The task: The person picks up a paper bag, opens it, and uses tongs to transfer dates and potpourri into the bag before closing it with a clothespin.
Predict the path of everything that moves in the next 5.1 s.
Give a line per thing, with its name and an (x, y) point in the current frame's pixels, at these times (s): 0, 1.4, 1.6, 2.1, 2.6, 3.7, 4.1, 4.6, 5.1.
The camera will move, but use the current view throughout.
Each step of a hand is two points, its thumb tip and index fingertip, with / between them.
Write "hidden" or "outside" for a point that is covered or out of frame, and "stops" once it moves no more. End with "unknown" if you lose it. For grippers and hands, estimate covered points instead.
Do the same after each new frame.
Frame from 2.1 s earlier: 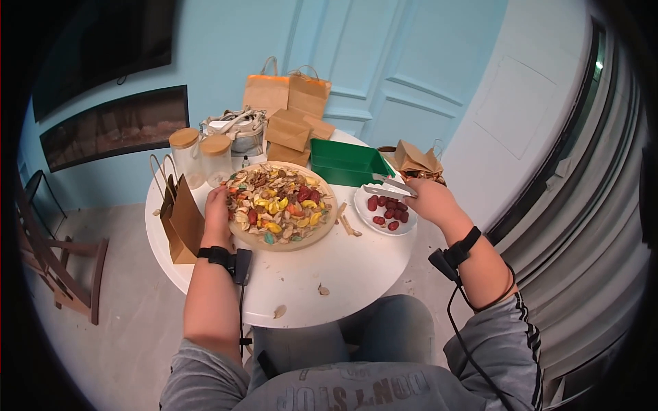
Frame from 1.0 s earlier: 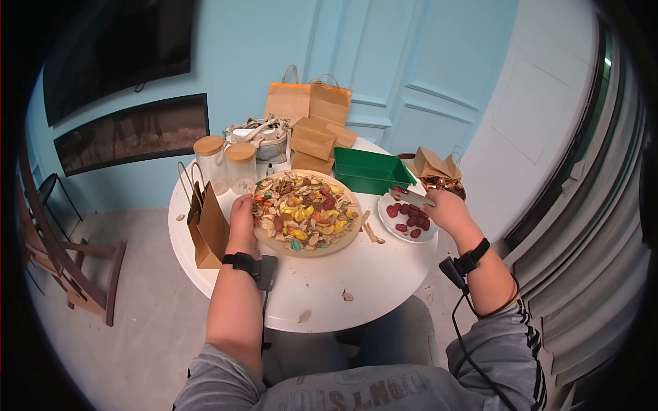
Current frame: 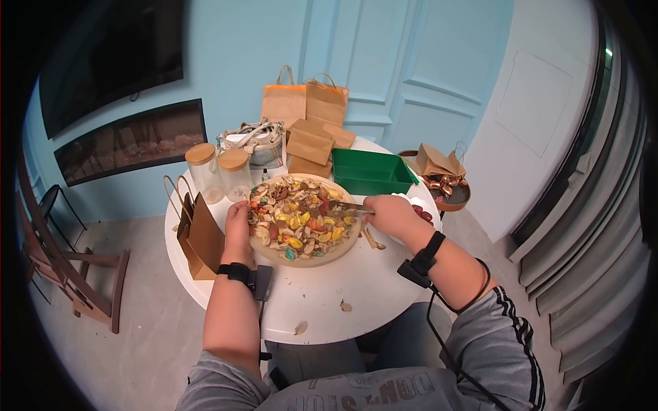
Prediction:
metal tongs: (353, 210) (351, 203) (375, 195) (427, 204) (341, 200) (347, 195) (427, 196) (388, 221) (295, 233)
red date: (325, 208) (328, 198) (350, 186) hidden hidden hidden hidden hidden hidden
red date: hidden hidden hidden hidden (315, 211) (319, 183) (404, 178) hidden hidden
right hand: (365, 219)/(371, 213) (366, 215)/(371, 209) (388, 208)/(394, 204) (440, 220)/(445, 213) (354, 209)/(359, 201) (362, 209)/(371, 203) (435, 212)/(443, 208) (397, 236)/(407, 227) (312, 242)/(320, 236)

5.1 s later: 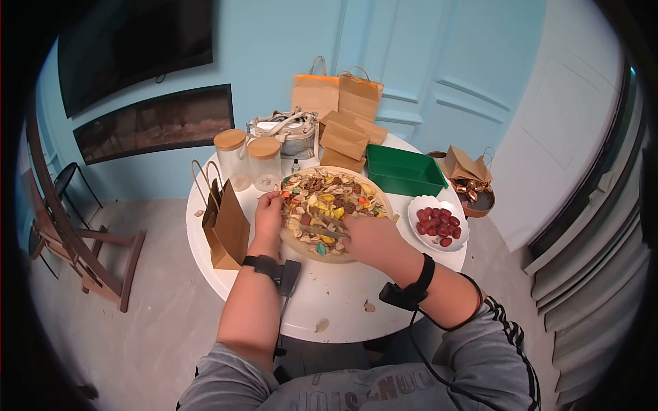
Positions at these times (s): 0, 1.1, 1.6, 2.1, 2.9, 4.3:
metal tongs: (327, 228) (395, 226) (395, 236) (402, 228) (392, 236) (396, 222)
red date: (305, 219) (368, 206) hidden hidden hidden hidden
red date: hidden hidden hidden (378, 206) (368, 222) (374, 200)
right hand: (344, 239)/(352, 233) (407, 243)/(414, 238) (401, 251)/(411, 248) (412, 244)/(420, 240) (405, 251)/(414, 250) (404, 240)/(412, 237)

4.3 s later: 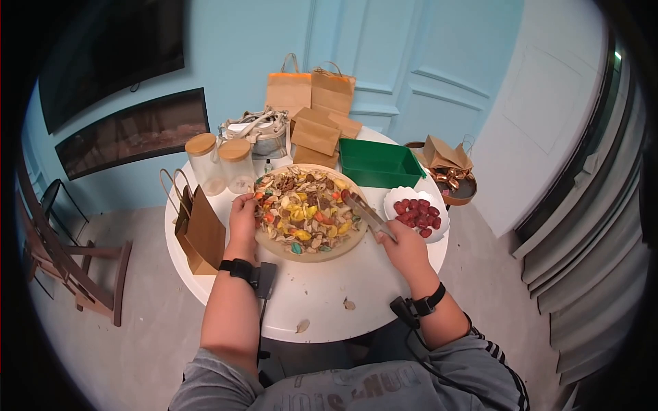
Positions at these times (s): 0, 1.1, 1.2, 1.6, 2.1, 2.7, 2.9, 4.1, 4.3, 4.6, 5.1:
metal tongs: (370, 217) (355, 230) (360, 226) (375, 230) (366, 226) (434, 216) (415, 217) (344, 219) (344, 234) (347, 223) (347, 218)
red date: (347, 195) (325, 211) (332, 206) (335, 208) (338, 210) hidden hidden hidden hidden hidden hidden
right hand: (380, 234)/(388, 231) (367, 250)/(367, 247) (374, 242)/(379, 237) (379, 244)/(385, 241) (381, 242)/(384, 239) (442, 230)/(450, 225) (425, 233)/(432, 226) (361, 231)/(368, 226) (355, 243)/(363, 233) (364, 239)/(370, 231) (363, 235)/(368, 223)

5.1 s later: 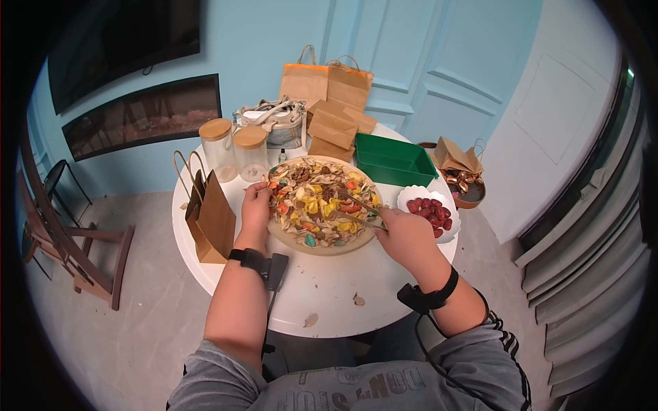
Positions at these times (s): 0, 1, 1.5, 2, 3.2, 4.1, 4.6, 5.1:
metal tongs: (363, 213) (357, 209) (407, 204) (445, 210) (363, 190) (378, 166) (383, 163) (395, 156)
small brown paper bag with handles: (332, 127) (332, 127) (332, 127) (332, 127) (332, 127) (332, 127) (350, 116) (340, 119)
red date: hidden (332, 194) (379, 188) hidden hidden hidden hidden hidden
left hand: (268, 189)/(269, 184) (268, 188)/(268, 183) (267, 189)/(268, 184) (268, 189)/(269, 184) (265, 188)/(269, 185) (352, 129)/(356, 113) (337, 121)/(337, 121) (355, 135)/(351, 115)
right hand: (378, 232)/(384, 219) (370, 226)/(378, 219) (411, 224)/(418, 216) (452, 227)/(459, 223) (374, 205)/(375, 206) (384, 184)/(380, 180) (388, 183)/(381, 180) (397, 178)/(392, 174)

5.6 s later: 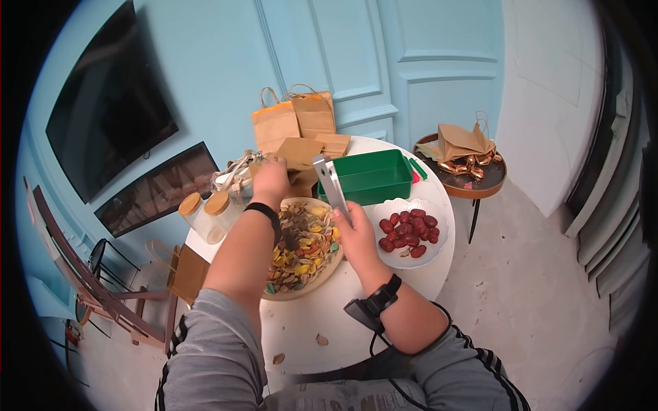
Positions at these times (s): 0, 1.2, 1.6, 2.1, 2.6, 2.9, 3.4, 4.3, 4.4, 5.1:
metal tongs: (333, 189) (314, 194) (315, 195) (325, 200) (332, 196) (327, 196) (301, 216) (313, 326) (315, 327) (302, 323)
small brown paper bag with handles: (269, 172) (313, 265) (297, 259) (269, 247) (275, 246) (249, 264) (270, 301) (286, 297) (288, 297) (286, 313)
left hand: (280, 171)/(280, 167) (270, 278)/(269, 263) (247, 264)/(236, 245) (240, 279)/(235, 267) (246, 278)/(248, 272) (206, 284)/(205, 285) (238, 295)/(246, 290) (266, 312)/(274, 307) (265, 314)/(272, 310) (255, 332)/(258, 331)
right hand: (335, 210)/(338, 206) (321, 219)/(314, 215) (327, 222)/(316, 214) (328, 220)/(321, 211) (335, 220)/(326, 207) (335, 216)/(324, 205) (315, 249)/(306, 224) (340, 353)/(335, 321) (338, 350)/(338, 322) (316, 339)/(332, 325)

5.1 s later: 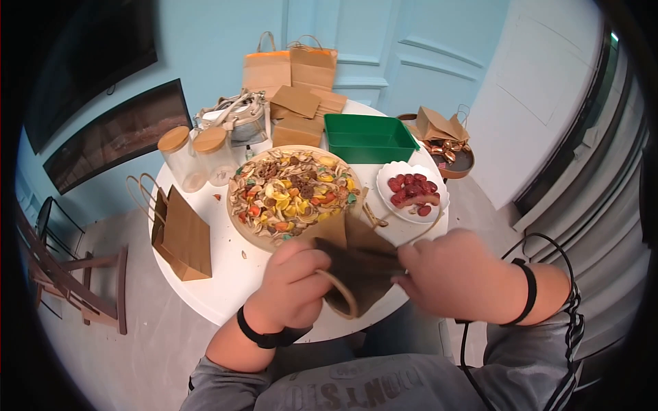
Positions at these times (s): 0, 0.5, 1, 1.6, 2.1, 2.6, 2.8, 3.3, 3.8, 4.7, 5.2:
metal tongs: (380, 269) (413, 280) (449, 198) (425, 189) (428, 265) (436, 291) (448, 273) (445, 256) (457, 210) (477, 204) (432, 279)
small brown paper bag with handles: (355, 262) (340, 265) (350, 267) (351, 268) (357, 274) (355, 253) (356, 256) (365, 250) (360, 265) (359, 267) (363, 261)
red date: hidden hidden hidden (397, 175) (341, 260) (358, 292) (370, 273) hidden hidden hidden hidden
red date: hidden hidden hidden hidden hidden hidden hidden hidden hidden (430, 171) (367, 276)
left hand: (322, 291)/(328, 288) (313, 295)/(311, 285) (315, 280)/(326, 273) (321, 279)/(327, 269) (328, 276)/(340, 269) (324, 271)/(338, 264) (321, 275)/(332, 271) (326, 276)/(341, 271) (326, 275)/(338, 268) (325, 273)/(339, 266) (332, 274)/(343, 265)
right hand: (402, 283)/(420, 264) (447, 293)/(451, 269) (467, 214)/(474, 205) (445, 207)/(453, 201) (467, 288)/(472, 259) (470, 301)/(466, 287) (476, 283)/(473, 273) (475, 275)/(472, 254) (473, 227)/(481, 219) (495, 231)/(504, 214) (461, 304)/(466, 282)

